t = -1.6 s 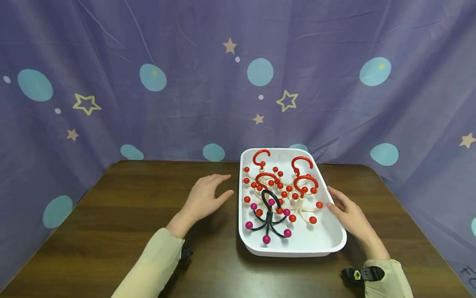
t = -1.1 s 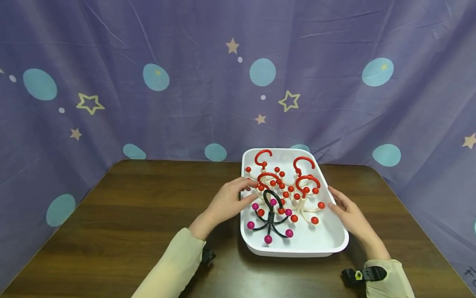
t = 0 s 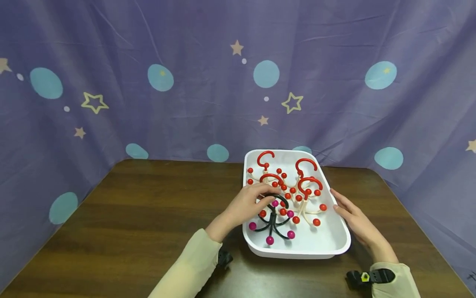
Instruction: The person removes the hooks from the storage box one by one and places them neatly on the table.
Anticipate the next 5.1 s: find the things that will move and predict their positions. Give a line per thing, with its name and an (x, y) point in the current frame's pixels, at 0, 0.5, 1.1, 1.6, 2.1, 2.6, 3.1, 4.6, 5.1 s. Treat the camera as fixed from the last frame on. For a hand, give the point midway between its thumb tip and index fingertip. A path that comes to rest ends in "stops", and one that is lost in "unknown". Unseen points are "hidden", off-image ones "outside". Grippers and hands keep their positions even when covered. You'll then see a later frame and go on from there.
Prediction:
black hook with pink balls: (273, 217) (272, 216) (271, 209) (264, 200) (251, 193) (240, 185) (231, 179) (224, 173) (224, 173)
left hand: (274, 197) (270, 194) (266, 184) (256, 174) (243, 168) (230, 160) (222, 154) (216, 152) (216, 152)

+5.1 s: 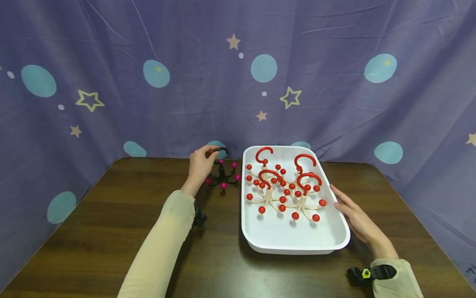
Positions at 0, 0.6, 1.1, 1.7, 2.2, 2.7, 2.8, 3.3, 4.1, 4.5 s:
left hand: (214, 149) (214, 149) (216, 146) (236, 157) (257, 169) (265, 173) (265, 173) (266, 174) (266, 171) (266, 168)

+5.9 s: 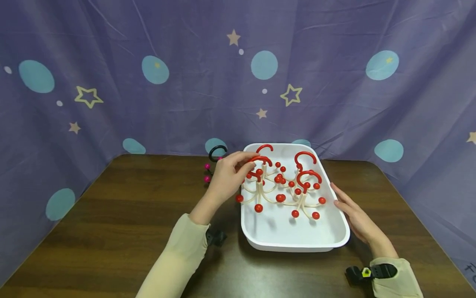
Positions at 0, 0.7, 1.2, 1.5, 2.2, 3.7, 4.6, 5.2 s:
red and cream hook: (259, 185) (241, 185) (226, 184) (219, 184) (215, 186) (220, 189) stops
left hand: (252, 160) (233, 158) (215, 158) (209, 159) (206, 163) (210, 169) (215, 169) (227, 166)

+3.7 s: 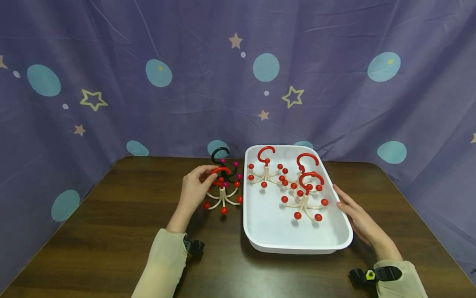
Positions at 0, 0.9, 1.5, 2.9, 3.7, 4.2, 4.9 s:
left hand: (213, 171) (217, 170) (229, 167) (282, 163) (305, 173) (308, 175) (303, 173)

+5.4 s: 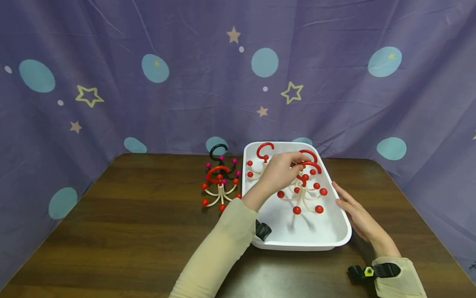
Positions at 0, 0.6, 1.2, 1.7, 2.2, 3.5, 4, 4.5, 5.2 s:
red and cream hook: (302, 190) (292, 179) (271, 163) (247, 147) (218, 139) (185, 154) (187, 161) (192, 164) (197, 166)
left hand: (300, 164) (288, 150) (262, 132) (235, 114) (203, 107) (170, 127) (172, 137) (180, 142) (184, 144)

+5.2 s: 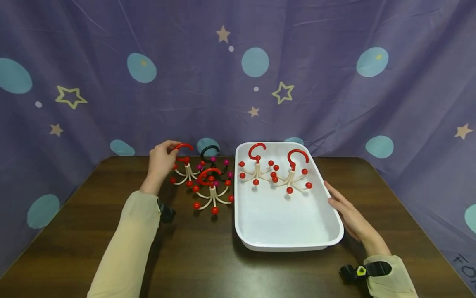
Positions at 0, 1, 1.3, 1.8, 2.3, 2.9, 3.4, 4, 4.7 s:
red and cream hook: (257, 166) (257, 166) (257, 166) (257, 166) (257, 166) (258, 167) (259, 165) (260, 161) (256, 156)
left hand: (174, 146) (200, 134) (219, 135) (245, 139) (256, 146) (254, 147) (254, 144) (255, 138) (251, 130)

